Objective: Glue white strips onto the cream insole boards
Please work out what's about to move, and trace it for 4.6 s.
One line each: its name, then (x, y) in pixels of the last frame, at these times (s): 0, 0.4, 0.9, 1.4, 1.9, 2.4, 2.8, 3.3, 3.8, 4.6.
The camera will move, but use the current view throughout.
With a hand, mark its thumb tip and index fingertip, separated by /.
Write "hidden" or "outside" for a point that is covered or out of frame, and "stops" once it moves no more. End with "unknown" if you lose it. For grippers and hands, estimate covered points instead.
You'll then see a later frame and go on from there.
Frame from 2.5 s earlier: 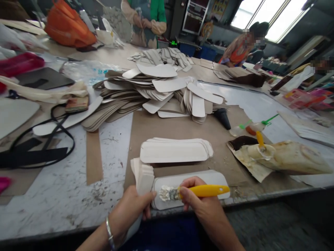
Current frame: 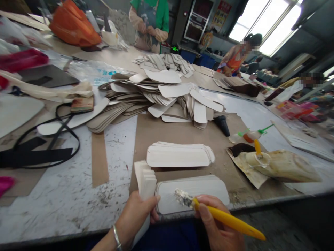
yellow-handled glue brush: (214, 212) (195, 194) (177, 198) (183, 203) (209, 206) (188, 194) (177, 188) (173, 187) (227, 193) (218, 187)
bundle of white strips: (146, 190) (135, 198) (146, 206) (144, 203) (149, 208) (146, 197) (146, 191) (149, 188) (150, 190) (155, 188)
white strip: hidden hidden hidden (167, 196) (177, 219) (188, 214) (194, 210) (193, 205) (191, 194) (189, 195)
left hand: (161, 196)/(159, 218) (155, 202)/(150, 214) (163, 217)/(167, 230) (168, 204)/(164, 204) (173, 213)/(168, 210) (160, 200)/(156, 215) (160, 195)/(156, 209) (162, 194)/(157, 207) (164, 194)/(154, 219) (167, 194)/(157, 220)
right hand: (202, 204)/(197, 202) (183, 187)/(180, 196) (164, 195)/(166, 205) (166, 198)/(167, 208) (195, 192)/(191, 192) unknown

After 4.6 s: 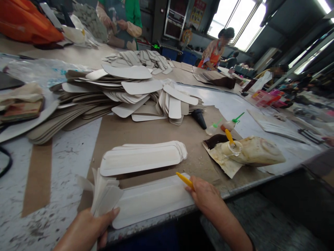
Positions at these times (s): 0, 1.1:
yellow-handled glue brush: (190, 184) (218, 189)
white strip: (154, 200) (162, 200)
right hand: (190, 186)/(191, 188) (200, 187)/(203, 191)

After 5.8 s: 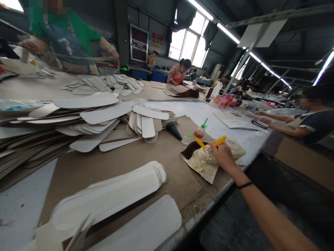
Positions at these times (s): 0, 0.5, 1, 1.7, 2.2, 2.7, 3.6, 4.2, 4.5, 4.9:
yellow-handled glue brush: (215, 144) (209, 147) (231, 164) (121, 245) outside (164, 213) (153, 233) outside outside outside
right hand: (210, 143)/(211, 146) (206, 149)/(206, 149) (219, 160)/(222, 169) (103, 249)/(115, 245) outside (155, 212)/(158, 212) (134, 232)/(137, 230) outside (110, 248)/(121, 242) outside

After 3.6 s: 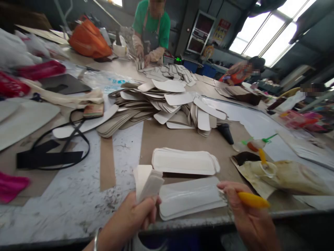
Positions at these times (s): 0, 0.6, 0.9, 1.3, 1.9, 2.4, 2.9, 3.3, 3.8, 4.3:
yellow-handled glue brush: (243, 199) (192, 198) (222, 201) (214, 206) (176, 191) (217, 197) (217, 187) (217, 185) (228, 190) (235, 194)
bundle of white strips: (146, 190) (153, 195) (145, 200) (147, 192) (150, 186) (151, 190) (154, 189) (153, 188) (149, 192) (139, 198)
white strip: hidden (170, 201) (190, 202) (210, 224) (190, 206) (190, 196) (189, 197) (188, 197) (191, 193) (189, 193)
left hand: (158, 198)/(158, 212) (173, 204)/(173, 209) (165, 201)/(163, 215) (163, 200)/(158, 214) (163, 197)/(160, 211) (164, 197)/(160, 223) (168, 197)/(163, 223) (164, 197)/(159, 224) (165, 197)/(162, 217) (157, 196)/(156, 212)
right hand: (226, 191)/(220, 191) (179, 188)/(179, 195) (210, 190)/(207, 192) (202, 210)/(206, 221) (177, 195)/(176, 197) (211, 198)/(209, 199) (215, 188)/(216, 189) (216, 187)/(217, 188) (224, 187)/(222, 188) (221, 186)/(222, 186)

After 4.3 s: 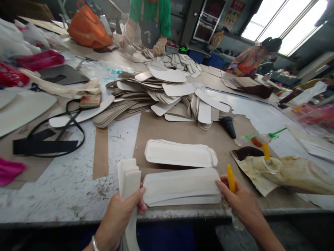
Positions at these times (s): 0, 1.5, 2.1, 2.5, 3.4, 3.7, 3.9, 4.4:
yellow-handled glue brush: (232, 190) (189, 189) (210, 191) (229, 193) (245, 200) (201, 191) (167, 197) (174, 200)
bundle of white strips: (129, 187) (141, 182) (141, 182) (142, 183) (139, 182) (133, 190) (140, 195) (141, 200)
cream insole board: (182, 185) (181, 155) stops
white strip: (182, 185) (181, 155) stops
left hand: (147, 186)/(145, 202) (151, 194)/(146, 213) (151, 194)/(146, 214) (152, 194)/(147, 215) (149, 194)/(145, 209) (144, 204)/(139, 225) (156, 209)/(156, 225) (159, 209)/(160, 213)
right hand: (218, 181)/(219, 181) (175, 186)/(177, 186) (199, 186)/(200, 186) (216, 188)/(216, 186) (229, 191)/(228, 187) (187, 188)/(183, 193) (147, 195)/(154, 204) (158, 195)/(160, 205)

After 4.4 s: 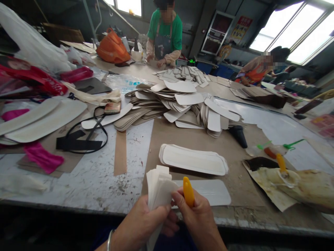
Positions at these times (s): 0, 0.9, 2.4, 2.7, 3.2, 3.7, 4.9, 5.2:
yellow-handled glue brush: (189, 199) (201, 196) (180, 186) (209, 192) (226, 188) (224, 186) (246, 196) (264, 179)
bundle of white strips: (159, 195) (162, 196) (155, 178) (155, 178) (159, 179) (161, 179) (158, 181) (155, 177)
cream insole board: (198, 193) (198, 193) (198, 193) (198, 193) (198, 193) (198, 193) (195, 193) (192, 192)
white strip: (167, 199) (175, 204) (198, 208) (194, 194) (193, 193) (194, 194) (193, 194) (190, 193)
white strip: hidden hidden hidden (272, 217) outside (291, 237) (248, 214) (261, 206)
left hand: (176, 204)/(176, 210) (180, 203)/(179, 205) (166, 189)/(161, 200) (165, 189)/(159, 204) (169, 188)/(161, 211) (174, 191)/(166, 213) (169, 192)/(159, 214) (165, 189)/(153, 209)
right hand: (174, 192)/(175, 202) (189, 184)/(186, 189) (175, 195)/(179, 197) (203, 196)/(206, 201) (224, 189)/(228, 194) (223, 187)/(226, 190) (244, 194)/(239, 189) (253, 173)/(252, 178)

